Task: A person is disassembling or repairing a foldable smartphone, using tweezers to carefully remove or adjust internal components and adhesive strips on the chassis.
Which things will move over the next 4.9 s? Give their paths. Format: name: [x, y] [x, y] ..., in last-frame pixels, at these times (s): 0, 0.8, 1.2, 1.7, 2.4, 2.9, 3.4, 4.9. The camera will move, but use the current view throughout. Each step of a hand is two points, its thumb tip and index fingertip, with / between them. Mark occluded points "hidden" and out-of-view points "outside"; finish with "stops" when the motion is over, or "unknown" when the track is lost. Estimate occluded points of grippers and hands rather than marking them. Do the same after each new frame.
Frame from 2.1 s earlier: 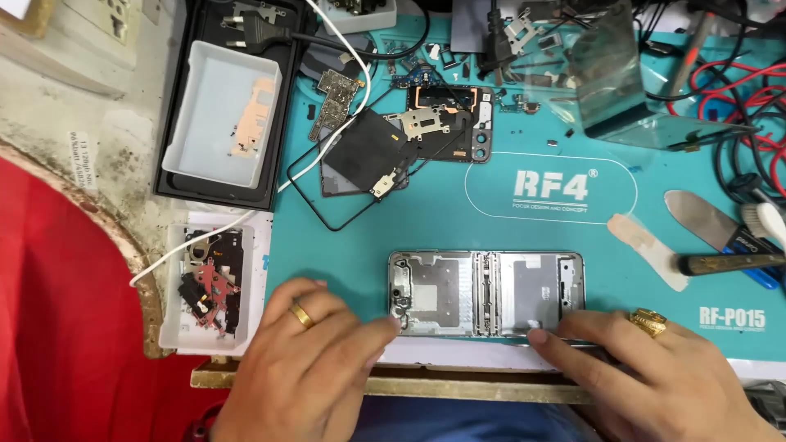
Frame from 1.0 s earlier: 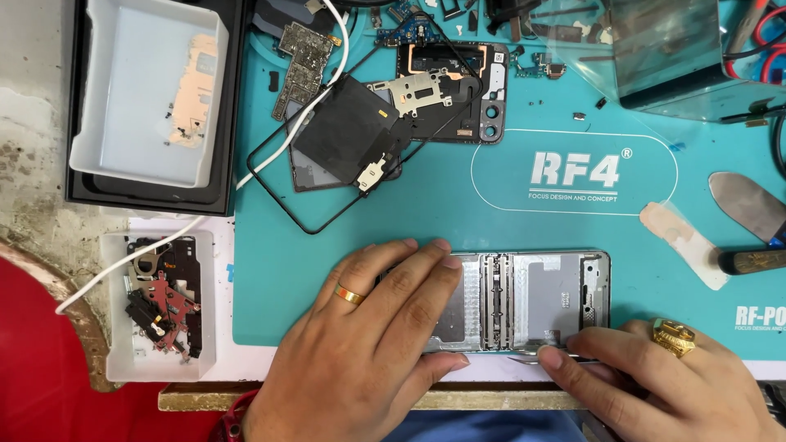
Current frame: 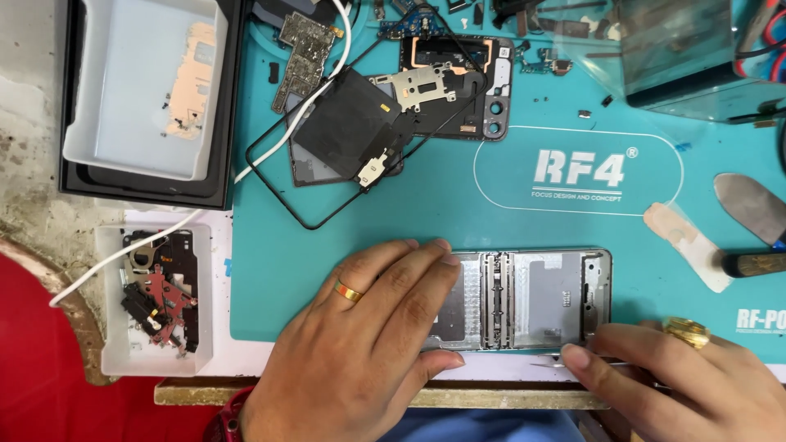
curved metal tweezers: [607, 365] [586, 359] [586, 361] [586, 359] [580, 371] [588, 367] [597, 371] [584, 387]
left hand: [470, 353]/[452, 263] [473, 347]/[454, 254] [473, 345]/[455, 255] [473, 345]/[455, 256] [473, 342]/[454, 258] [479, 335]/[453, 252] stops
right hand: [589, 390]/[569, 350] [580, 374]/[550, 349] [585, 373]/[552, 350] [585, 364]/[551, 346] [597, 379]/[554, 356] [582, 385]/[547, 354] [588, 393]/[557, 352] [565, 361]/[560, 367]

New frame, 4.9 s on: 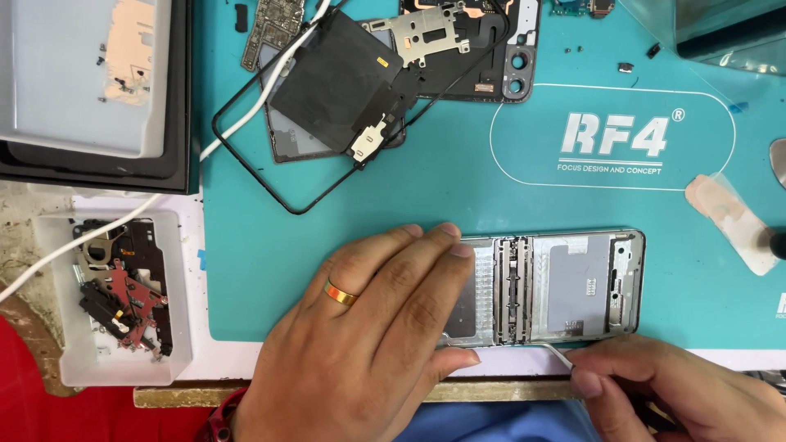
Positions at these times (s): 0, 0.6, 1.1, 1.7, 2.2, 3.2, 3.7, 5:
curved metal tweezers: [604, 389] [603, 374] [603, 361] [581, 367] [579, 368] [561, 386] [591, 380] [578, 376]
left hand: [495, 345]/[461, 248] [500, 420]/[533, 431] outside [455, 346]/[448, 265] [456, 348]/[445, 267] [456, 351]/[441, 262] [454, 355]/[435, 276] [450, 365]/[437, 273]
right hand: [583, 360]/[577, 366] outside [596, 398]/[556, 346] [580, 370]/[536, 349] [582, 375]/[533, 348] [555, 354]/[556, 348] [581, 373]/[537, 354] [576, 374]/[529, 350]

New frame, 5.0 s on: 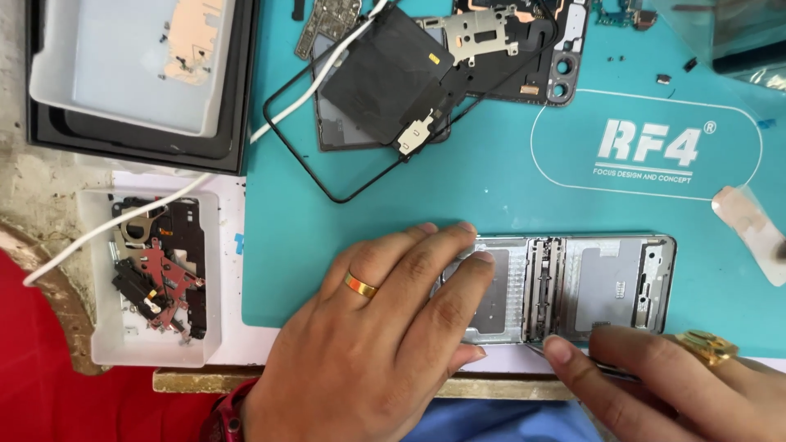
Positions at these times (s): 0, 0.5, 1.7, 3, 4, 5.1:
foldable phone chassis: [544, 289] [545, 286] [545, 288] [543, 285] [541, 284] [587, 276]
curved metal tweezers: [604, 368] [628, 353] [591, 351] [631, 354] [632, 350] [746, 319]
left hand: [498, 345]/[482, 257] [495, 334]/[479, 259] [494, 330]/[480, 261] [512, 325]/[519, 344] [549, 336]/[569, 348] outside
right hand: [601, 367]/[555, 342] [609, 347]/[575, 325] [621, 358]/[574, 334] [654, 368]/[582, 331] [639, 338]/[589, 329] [656, 361]/[709, 312]

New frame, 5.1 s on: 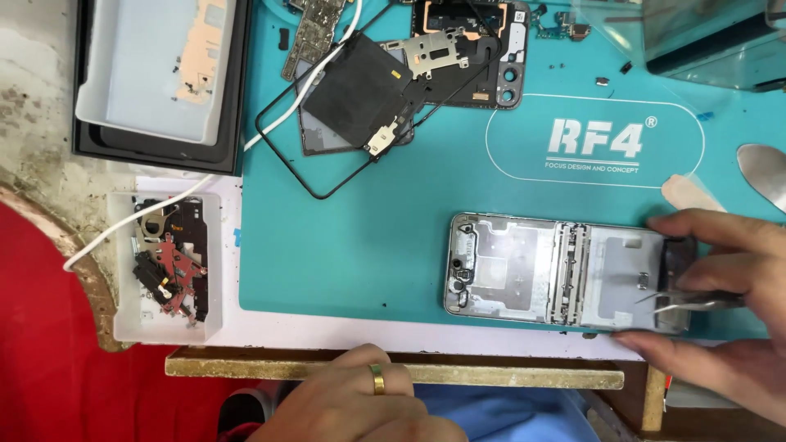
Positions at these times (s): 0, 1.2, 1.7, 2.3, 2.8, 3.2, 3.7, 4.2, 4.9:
curved metal tweezers: [703, 301] [604, 345] [609, 347] [609, 353] [592, 345] [583, 346] [570, 342] [540, 343] [595, 345]
left hand: outside [459, 311]/[491, 230] [456, 309]/[488, 231] [455, 311]/[480, 222] [442, 306]/[475, 218] [443, 296]/[479, 222] stops
right hand: [624, 346]/[671, 297] [590, 352]/[564, 330] [598, 357]/[565, 329] [603, 356]/[556, 324] [606, 369]/[546, 323] [596, 369]/[528, 323] [600, 374]/[519, 323] [565, 372]/[500, 320] [596, 375]/[547, 322]

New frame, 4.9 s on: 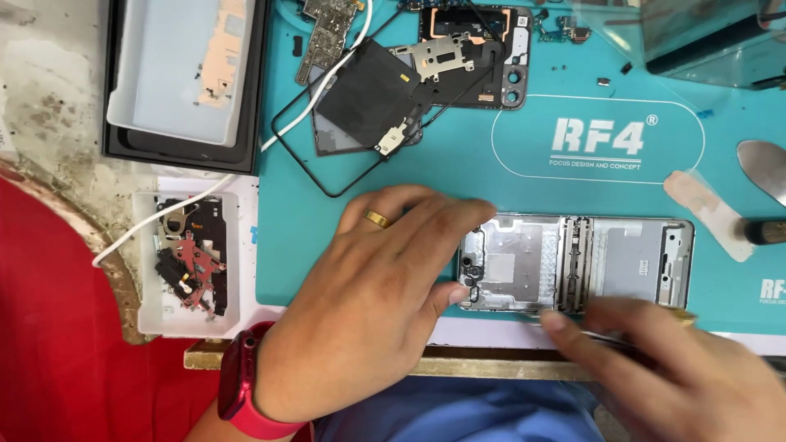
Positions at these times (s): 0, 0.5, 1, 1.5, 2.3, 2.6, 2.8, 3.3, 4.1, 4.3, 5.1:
curved metal tweezers: [602, 339] [576, 335] [698, 337] [699, 339] [700, 337] [700, 340] [702, 339] [701, 340] [697, 341] [696, 339] [633, 337]
left hand: [454, 290]/[490, 218] [459, 290]/[492, 216] [524, 321]/[539, 315] [508, 328]/[542, 317] outside/[564, 441] [574, 357]/[585, 347] [586, 341]/[594, 323] outside [565, 303]/[565, 329] [542, 298]/[556, 310] [507, 326]/[494, 254]
right hand: [603, 369]/[555, 317] [599, 359]/[540, 318] [655, 332]/[677, 311] [652, 332]/[673, 308] [652, 332]/[675, 307] [652, 332]/[677, 307] [655, 333]/[678, 306] [653, 335]/[677, 307] [650, 332]/[674, 309] [652, 334]/[677, 308] [621, 368]/[592, 317]

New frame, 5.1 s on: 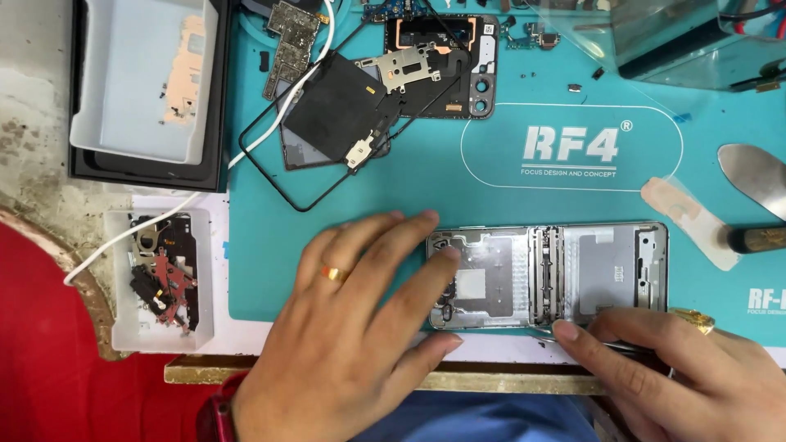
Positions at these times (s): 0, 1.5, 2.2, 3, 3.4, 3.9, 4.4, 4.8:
curved metal tweezers: [608, 346] [599, 348] [624, 348] [608, 351] [611, 348] [609, 344] [624, 346] [623, 347]
left hand: [467, 337]/[452, 263] [469, 320]/[448, 241] [466, 321]/[444, 240] [498, 334]/[478, 254] stops
right hand: [596, 378]/[566, 325] [585, 364]/[553, 326] [615, 354]/[576, 319] [601, 365]/[557, 335] [599, 364]/[562, 330] [611, 365]/[562, 319] stops

